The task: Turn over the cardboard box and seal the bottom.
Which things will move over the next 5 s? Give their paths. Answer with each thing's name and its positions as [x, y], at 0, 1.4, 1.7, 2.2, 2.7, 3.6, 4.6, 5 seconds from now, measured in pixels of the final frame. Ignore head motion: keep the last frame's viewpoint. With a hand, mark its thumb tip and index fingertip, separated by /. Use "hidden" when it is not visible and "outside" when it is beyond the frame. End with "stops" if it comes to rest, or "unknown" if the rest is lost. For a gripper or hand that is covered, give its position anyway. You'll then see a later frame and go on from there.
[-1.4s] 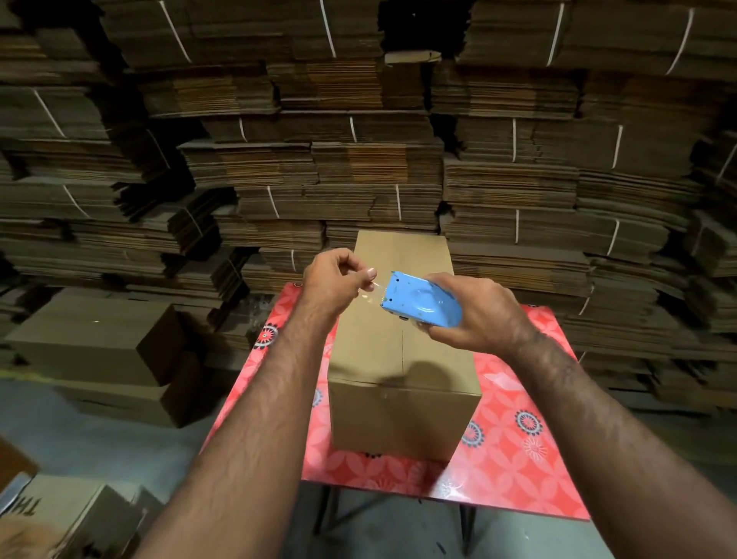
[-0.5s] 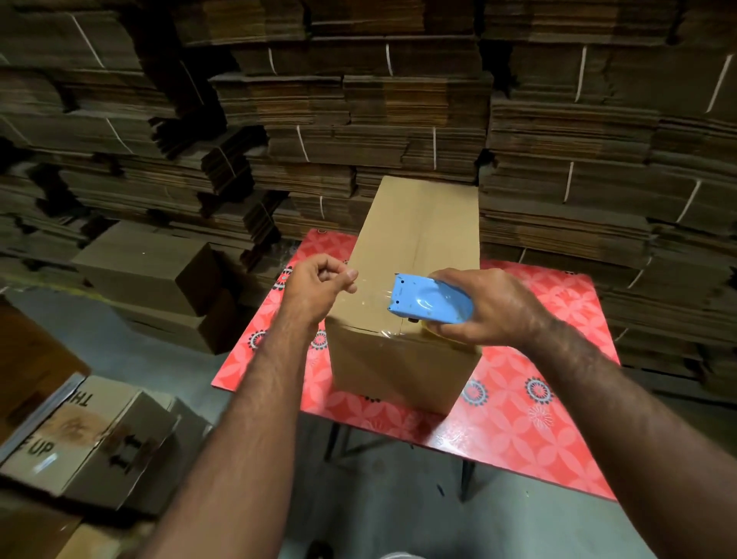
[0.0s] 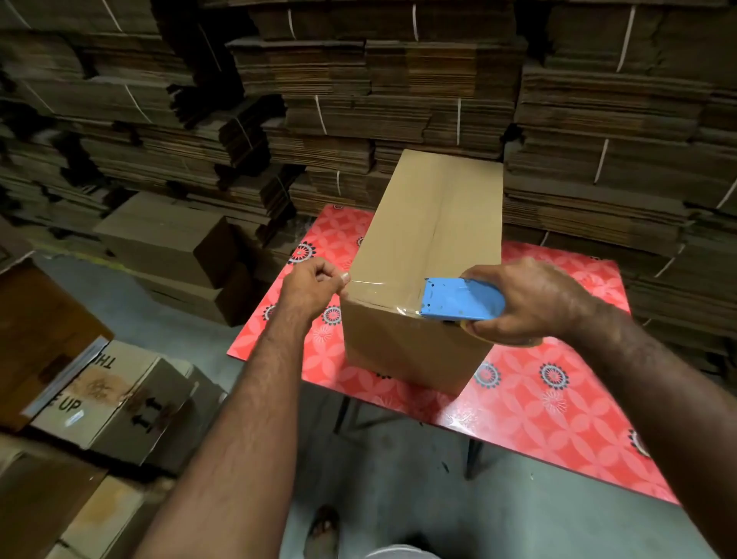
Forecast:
blue tape dispenser with tape roll: [468, 303] [466, 312] [466, 312] [469, 311] [423, 297] [464, 311] [503, 331] [504, 335]
left hand: [346, 277]/[341, 281] [342, 291]/[333, 292] [340, 310]/[337, 296] [364, 303]/[372, 268] [354, 285]/[367, 263] [367, 290]/[381, 267] [417, 301]/[433, 276] [453, 312]/[469, 286]
right hand: [468, 322]/[459, 278] [451, 327]/[449, 283] [452, 325]/[450, 281] [450, 323]/[447, 278] [398, 314]/[405, 266] [443, 319]/[439, 273] [491, 343]/[484, 291] [494, 348]/[488, 297]

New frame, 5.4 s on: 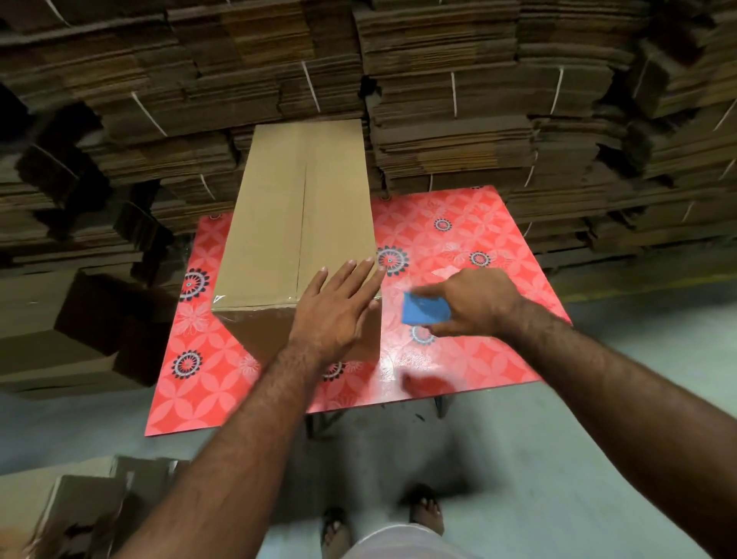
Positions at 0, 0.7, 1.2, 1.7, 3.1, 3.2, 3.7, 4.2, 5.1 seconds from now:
blue tape dispenser with tape roll: [432, 310] [458, 316] [473, 319] stops
left hand: [371, 301]/[377, 267] [373, 294]/[375, 262] [373, 297]/[365, 260] [320, 318]/[334, 277] [266, 316]/[295, 282] [264, 315]/[294, 282] [268, 317]/[294, 282] [260, 318]/[281, 277] [332, 302]/[338, 276]

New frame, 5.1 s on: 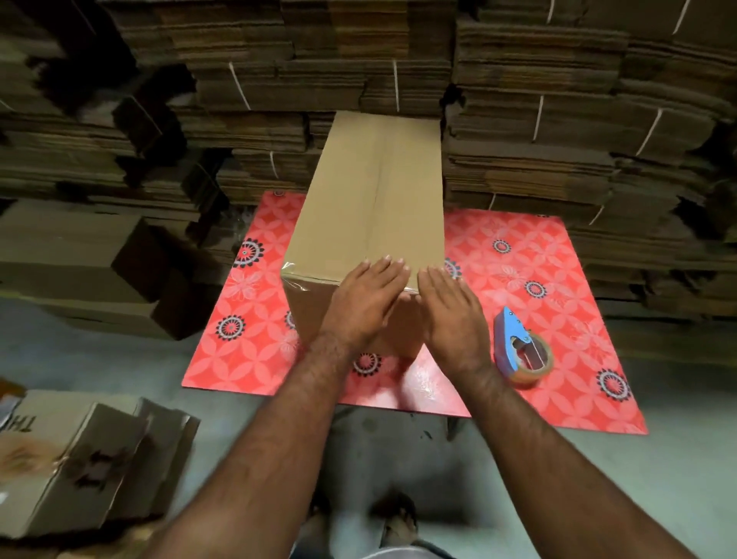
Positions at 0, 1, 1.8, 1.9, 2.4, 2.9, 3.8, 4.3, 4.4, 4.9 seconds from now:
left hand: [394, 298]/[403, 273] [303, 288]/[300, 257] [259, 286]/[284, 255] [258, 286]/[288, 259] [252, 289]/[290, 262] [257, 281]/[289, 258] [293, 283]/[290, 262] [292, 291]/[317, 266] [291, 293]/[318, 266] [324, 281]/[333, 255]
right hand: [428, 299]/[426, 275] [423, 296]/[425, 272] [293, 290]/[301, 265] [276, 281]/[302, 268] [273, 275]/[306, 270] [284, 282]/[309, 272] [351, 286]/[355, 265] [368, 305]/[364, 273] [403, 306]/[390, 275] [383, 295]/[377, 266]

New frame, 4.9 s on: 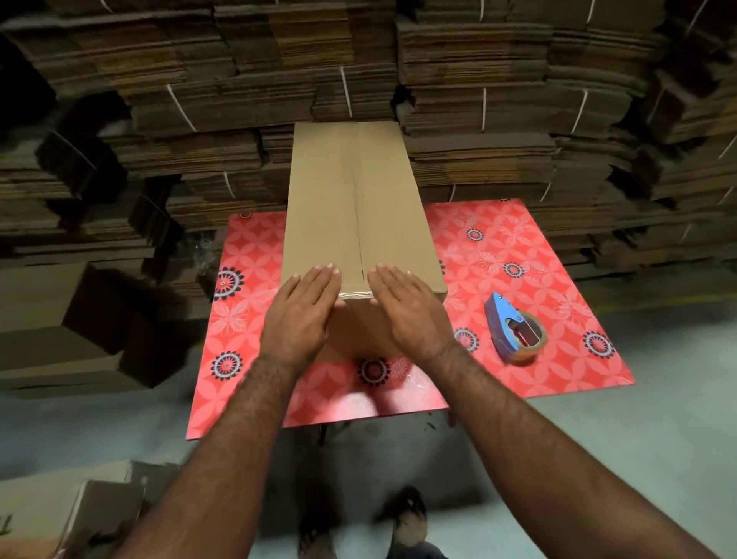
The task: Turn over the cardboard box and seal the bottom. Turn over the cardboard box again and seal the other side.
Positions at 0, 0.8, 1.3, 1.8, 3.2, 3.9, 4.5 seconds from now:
long brown cardboard box: [359, 236] [359, 236] [351, 246] [329, 224] [376, 237] [385, 265] [385, 265]
left hand: [331, 302]/[334, 274] [337, 268]/[316, 252] [336, 213]/[288, 207] [318, 192]/[291, 177] [350, 182]/[328, 188] [349, 294]/[323, 264] [358, 283]/[347, 267]
right hand: [390, 305]/[378, 277] [416, 261]/[417, 240] [392, 237]/[411, 228] [304, 258]/[329, 248] [426, 214]/[423, 196] [438, 296]/[446, 266] [497, 330]/[518, 316]

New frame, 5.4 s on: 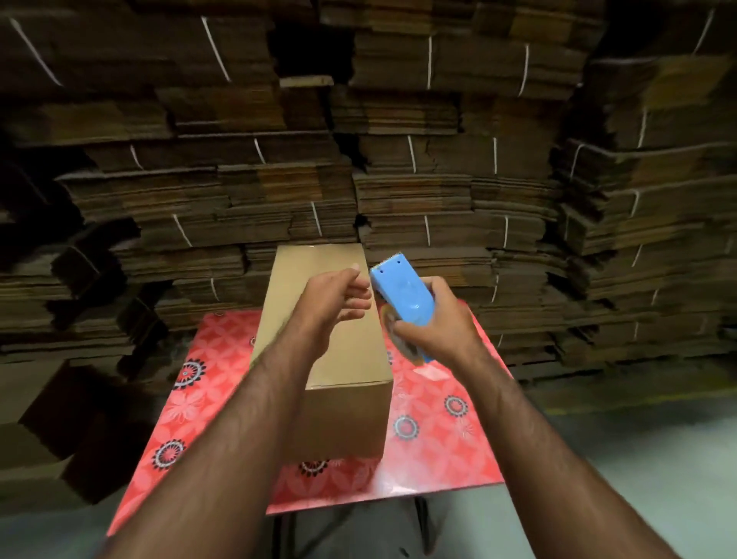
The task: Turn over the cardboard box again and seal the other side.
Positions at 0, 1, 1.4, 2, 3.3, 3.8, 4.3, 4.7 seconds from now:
blue tape dispenser with tape roll: [405, 300] [299, 311] [332, 299] [356, 323] [315, 366] [320, 370] stops
left hand: [356, 270]/[367, 288] [246, 272]/[257, 295] [289, 268]/[291, 285] [304, 296]/[301, 315] [230, 381]/[225, 389] [239, 385]/[235, 393] [236, 391]/[226, 390] [240, 407]/[236, 394]
right hand: [394, 326]/[413, 291] [279, 354]/[297, 306] [322, 332]/[336, 294] [355, 348]/[356, 306] [311, 380]/[312, 355] [313, 383]/[314, 357] [307, 388]/[307, 358] [306, 389]/[307, 357]

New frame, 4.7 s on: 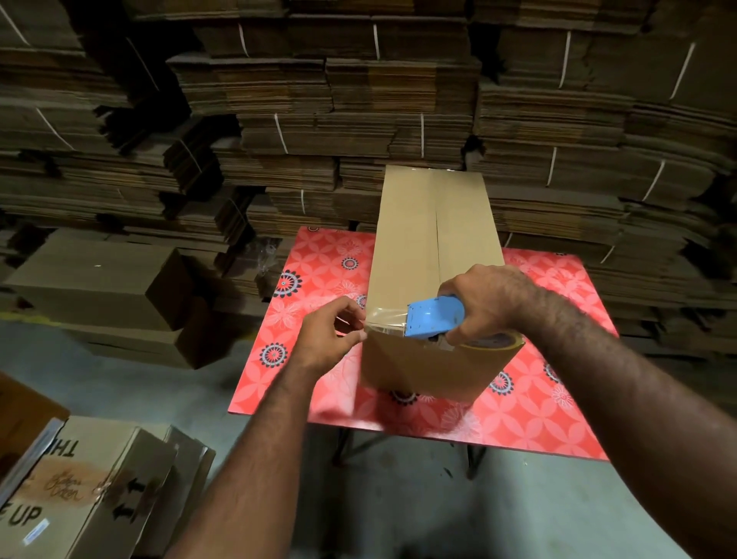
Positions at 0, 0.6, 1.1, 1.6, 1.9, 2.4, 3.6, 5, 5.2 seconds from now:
blue tape dispenser with tape roll: [442, 318] [443, 319] [440, 318] [486, 314] [481, 314] [484, 313] [519, 319] [564, 343] [536, 336]
left hand: [362, 337]/[361, 324] [379, 323]/[367, 319] [392, 323]/[398, 301] [386, 319]/[396, 296] [383, 321]/[393, 286] [432, 318]/[429, 289] [462, 321]/[468, 295] [485, 328]/[486, 306] [486, 328]/[488, 302]
right hand: [443, 337]/[440, 301] [444, 335]/[441, 301] [437, 336]/[420, 290] [475, 327]/[455, 288] [474, 330]/[457, 288] [477, 325]/[455, 284] [514, 333]/[494, 288] [562, 360]/[541, 313] [532, 353]/[517, 309]

